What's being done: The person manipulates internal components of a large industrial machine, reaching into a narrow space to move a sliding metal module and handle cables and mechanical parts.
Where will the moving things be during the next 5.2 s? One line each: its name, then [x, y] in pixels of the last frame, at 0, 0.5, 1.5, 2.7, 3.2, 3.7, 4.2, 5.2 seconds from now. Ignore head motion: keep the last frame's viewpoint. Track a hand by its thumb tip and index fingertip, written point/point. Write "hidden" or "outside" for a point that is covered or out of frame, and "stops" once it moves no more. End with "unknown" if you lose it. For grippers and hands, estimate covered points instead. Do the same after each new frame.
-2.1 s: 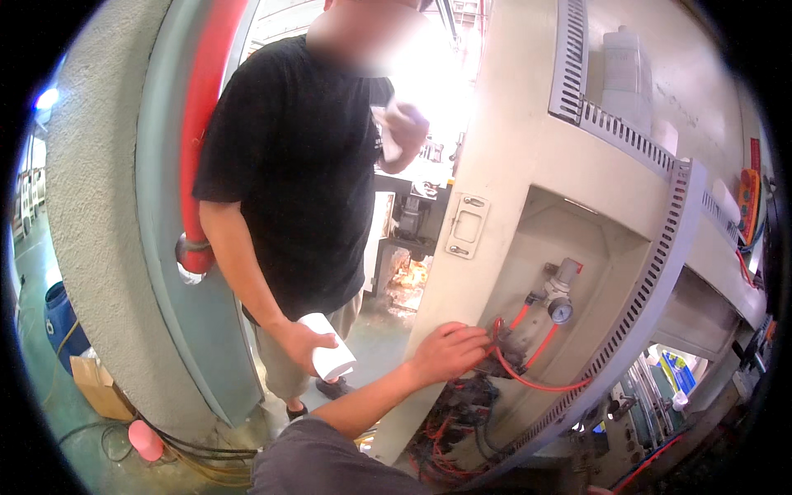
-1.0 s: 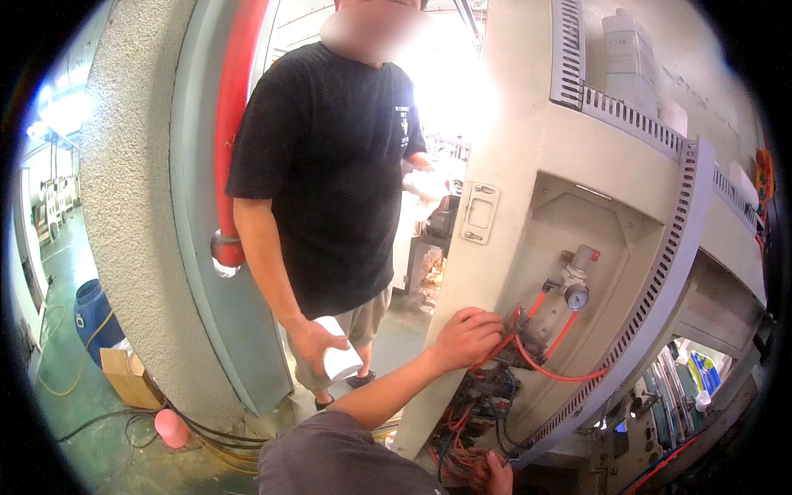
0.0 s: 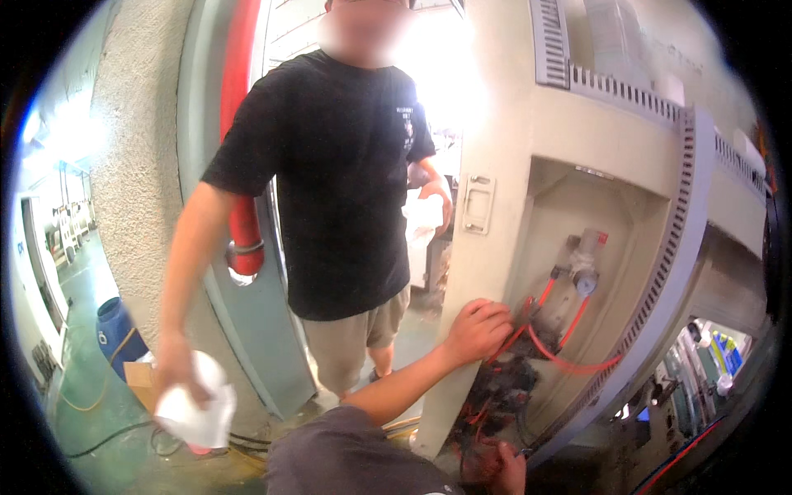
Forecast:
left hand: [506, 330]/[508, 327] [500, 326]/[504, 322] [550, 469]/[560, 467] unknown
right hand: [503, 438]/[500, 456] [500, 448]/[489, 452] outside unknown

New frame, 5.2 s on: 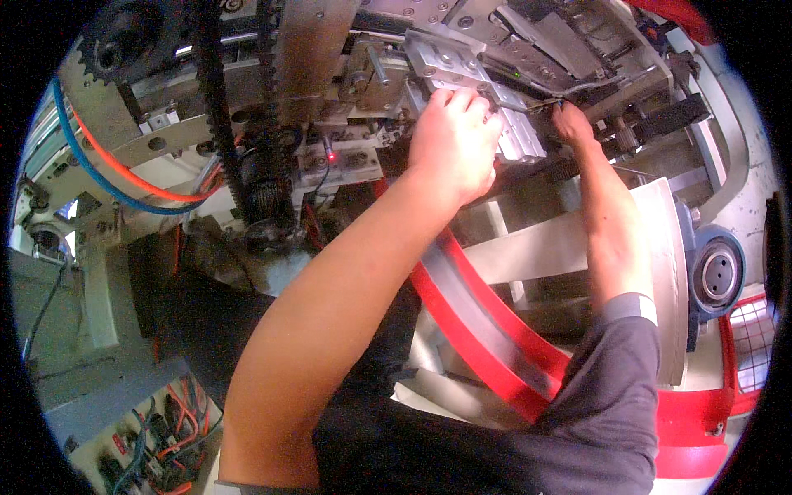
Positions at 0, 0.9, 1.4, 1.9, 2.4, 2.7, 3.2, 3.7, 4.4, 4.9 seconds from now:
right hand: [553, 103]/[559, 111] [555, 104]/[560, 106] [556, 105]/[564, 110] [557, 106]/[564, 110] [556, 106]/[563, 109] [558, 106]/[564, 108] [559, 103]/[565, 110] [563, 99]/[572, 99] stops

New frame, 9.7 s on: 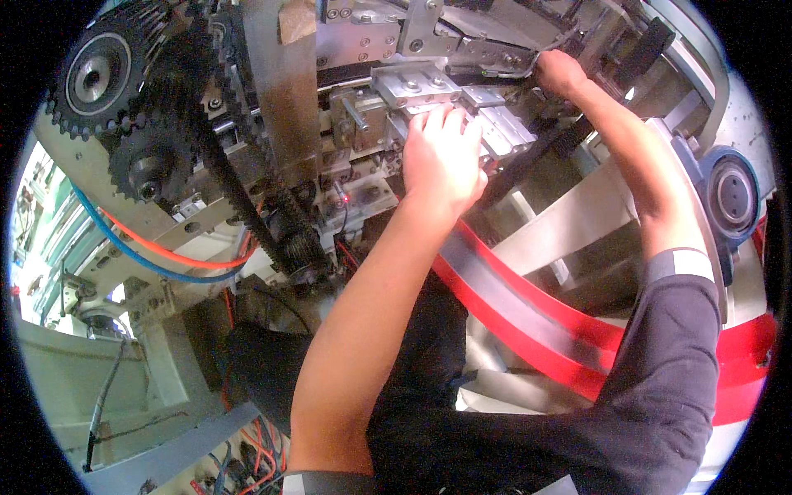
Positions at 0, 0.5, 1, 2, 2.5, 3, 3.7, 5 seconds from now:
blue hex key: [532, 68] [524, 76] hidden hidden [526, 86] [540, 75] stops
right hand: [543, 73]/[541, 69] [531, 77]/[537, 76] [517, 79]/[521, 79] [524, 77]/[521, 80] [528, 77]/[518, 82] [533, 75]/[539, 77] [531, 77]/[537, 74] [535, 68]/[539, 65]

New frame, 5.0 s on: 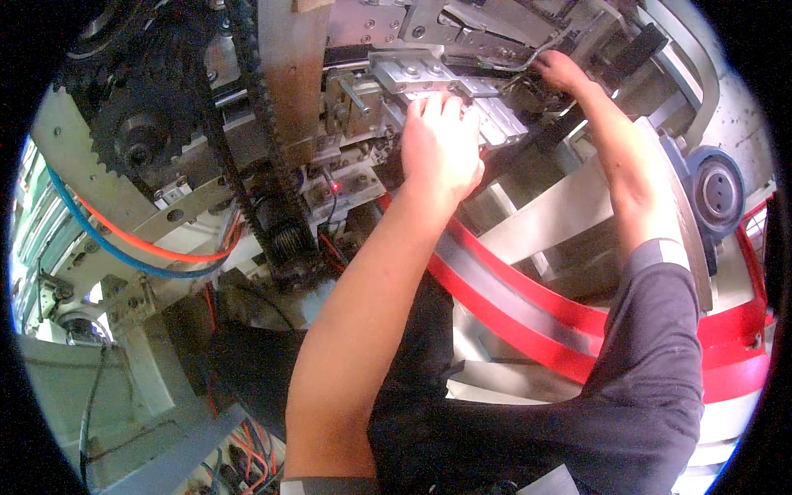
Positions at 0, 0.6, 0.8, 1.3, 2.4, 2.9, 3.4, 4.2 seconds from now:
left hand: [472, 148]/[469, 119] [475, 149]/[471, 120] [474, 148]/[470, 119] [475, 143]/[470, 120] [463, 152]/[466, 120] [473, 152]/[474, 120] [479, 139]/[474, 117] [500, 126]/[492, 91]
right hand: [529, 63]/[532, 60] [532, 66]/[535, 63] [533, 67]/[537, 63] [530, 70]/[535, 69] [519, 64]/[521, 69] [544, 63]/[530, 82] [536, 53]/[521, 57] [539, 56]/[533, 62]

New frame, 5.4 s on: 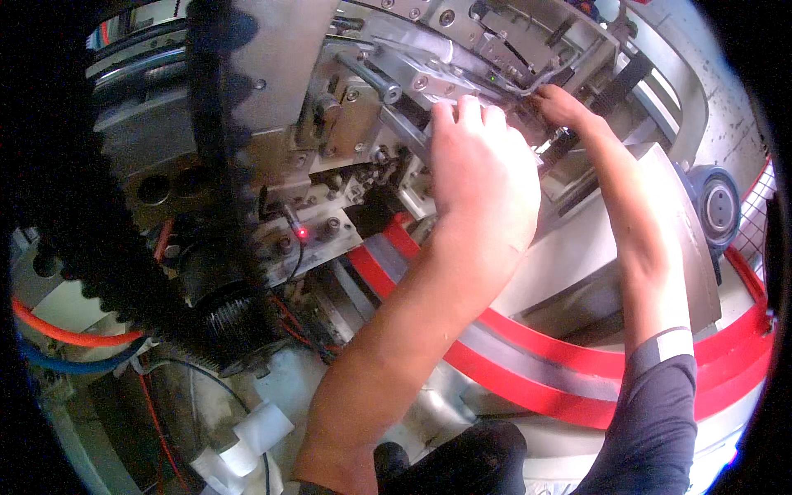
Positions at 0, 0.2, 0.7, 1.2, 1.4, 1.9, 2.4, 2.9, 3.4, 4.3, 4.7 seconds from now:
left hand: [508, 164]/[496, 144] [509, 164]/[498, 144] [508, 167]/[497, 146] [511, 167]/[498, 147] [508, 164]/[494, 144] [503, 174]/[493, 146] stops
right hand: [529, 94]/[529, 95] [531, 96]/[529, 95] [528, 94]/[532, 95] [531, 99]/[533, 103] [529, 95]/[520, 106] [527, 91]/[517, 100] [535, 92]/[531, 103] [533, 110]/[538, 113] [528, 96]/[522, 95] [523, 94]/[525, 97] [522, 97]/[526, 101]

